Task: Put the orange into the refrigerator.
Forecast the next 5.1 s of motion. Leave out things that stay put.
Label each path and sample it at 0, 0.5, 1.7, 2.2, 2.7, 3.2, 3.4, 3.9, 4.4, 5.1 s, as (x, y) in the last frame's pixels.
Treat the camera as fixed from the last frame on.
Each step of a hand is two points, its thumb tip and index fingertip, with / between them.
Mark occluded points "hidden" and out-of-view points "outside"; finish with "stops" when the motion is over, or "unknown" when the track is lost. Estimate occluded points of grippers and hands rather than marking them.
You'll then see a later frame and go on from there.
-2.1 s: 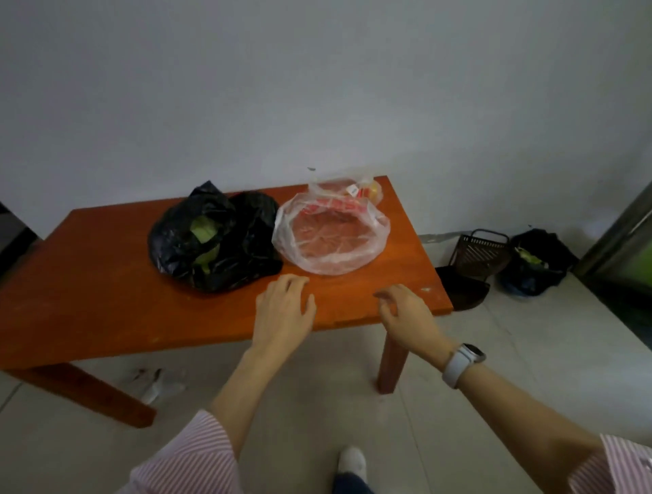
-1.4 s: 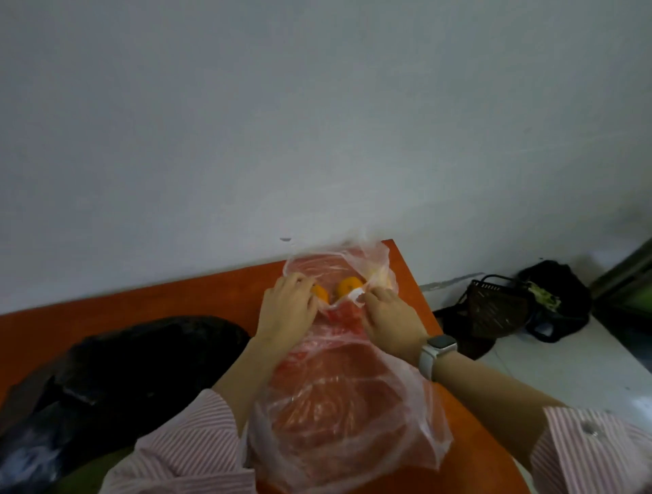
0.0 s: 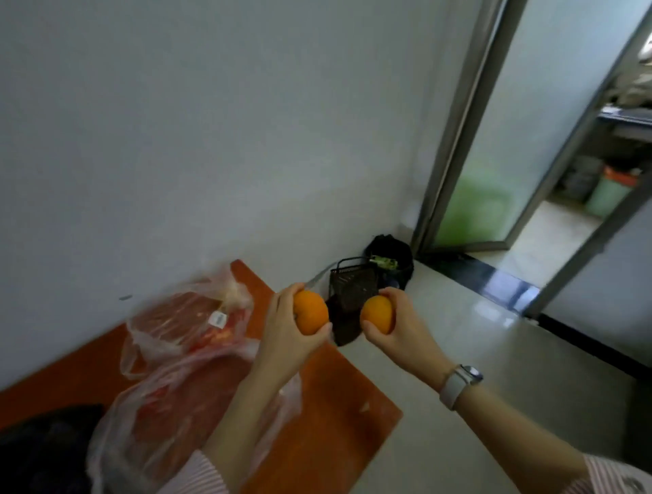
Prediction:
orange: (311, 312) outside hidden hidden outside outside outside outside hidden hidden
orange: (377, 314) outside hidden hidden outside outside hidden hidden hidden hidden
left hand: (330, 322)/(307, 281) outside unknown
right hand: (360, 322)/(377, 287) outside unknown

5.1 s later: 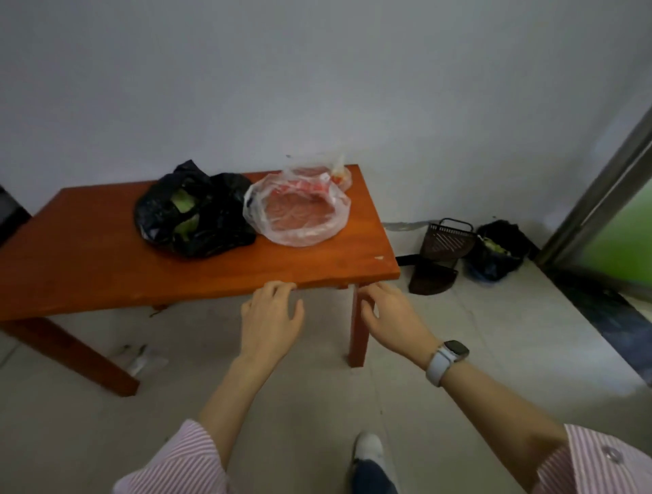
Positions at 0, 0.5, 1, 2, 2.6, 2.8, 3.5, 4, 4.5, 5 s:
orange: hidden hidden hidden (318, 184) (324, 196) (322, 197) (319, 133) (505, 195) outside hidden
orange with dark spots: (340, 177) (340, 177) (340, 177) (337, 177) (343, 184) (343, 187) (353, 158) (562, 243) hidden hidden
small clear plastic bag: (319, 176) (319, 176) (312, 180) (319, 185) (322, 194) (322, 194) (331, 182) (331, 182) hidden hidden
left hand: (297, 298)/(291, 282) (303, 176)/(300, 173) (311, 164)/(311, 172) (316, 180)/(312, 168) (327, 201)/(326, 191) (325, 204)/(321, 192) (329, 140)/(317, 121) (514, 214)/(520, 184) unknown
right hand: (363, 300)/(358, 295) (349, 172)/(345, 169) (322, 164)/(316, 165) (330, 180)/(336, 167) (335, 186)/(344, 177) (336, 188)/(346, 178) (343, 161)/(355, 147) (531, 244)/(584, 222) unknown

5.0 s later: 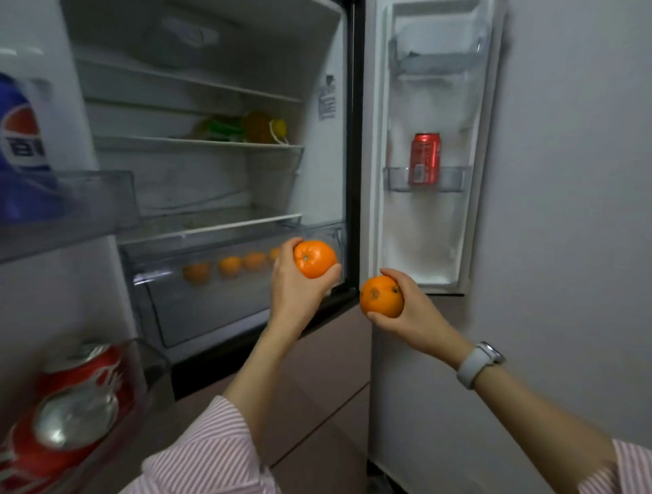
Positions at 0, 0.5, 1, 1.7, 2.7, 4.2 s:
orange: (315, 259) (264, 177) (243, 246) (244, 265) (265, 248) (265, 248)
orange with dark spots: (382, 296) (321, 180) (276, 237) (270, 258) (287, 244) (287, 244)
clear refrigerator drawer: (239, 285) (239, 285) (239, 285) (239, 285) (264, 270) (267, 249)
left hand: (338, 267)/(305, 235) (282, 187)/(257, 166) (250, 254)/(245, 236) (254, 271)/(248, 257) (269, 257)/(254, 232) (267, 360)/(247, 353)
right hand: (364, 314)/(378, 266) (311, 191)/(315, 163) (274, 245)/(264, 237) (271, 263)/(259, 258) (284, 261)/(284, 233) (294, 334)/(280, 332)

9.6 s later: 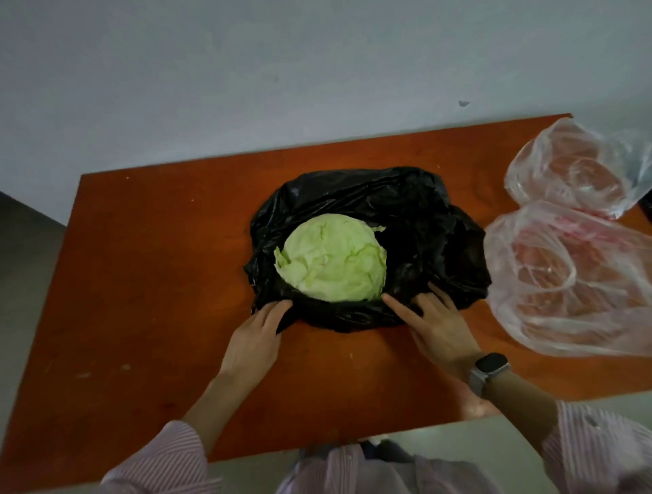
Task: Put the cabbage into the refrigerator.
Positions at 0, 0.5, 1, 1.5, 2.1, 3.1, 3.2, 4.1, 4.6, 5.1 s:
green cabbage: (331, 259) (331, 259) (326, 271) (361, 332) (368, 345) hidden hidden hidden hidden hidden
left hand: (277, 336)/(290, 299) (317, 343)/(303, 323) (303, 252)/(288, 225) (359, 290)/(353, 259) (379, 290)/(363, 271) unknown
right hand: (414, 315)/(389, 288) (411, 349)/(394, 323) (326, 238)/(321, 211) (395, 335)/(412, 326) (426, 357)/(440, 331) unknown

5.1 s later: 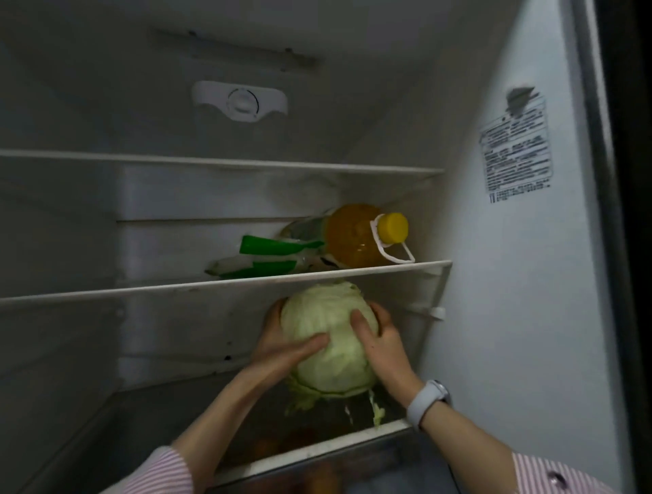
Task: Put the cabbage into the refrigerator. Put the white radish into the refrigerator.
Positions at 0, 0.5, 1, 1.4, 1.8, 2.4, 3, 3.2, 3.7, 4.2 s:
green cabbage: (329, 339) (330, 341) (335, 339) (346, 345) (383, 389) hidden hidden hidden hidden hidden
left hand: (331, 334)/(296, 291) (330, 345)/(293, 295) (325, 369)/(300, 303) (323, 370)/(308, 323) outside unknown
right hand: (351, 311)/(357, 296) (347, 325)/(361, 296) (346, 364)/(348, 310) (372, 370)/(368, 328) outside unknown

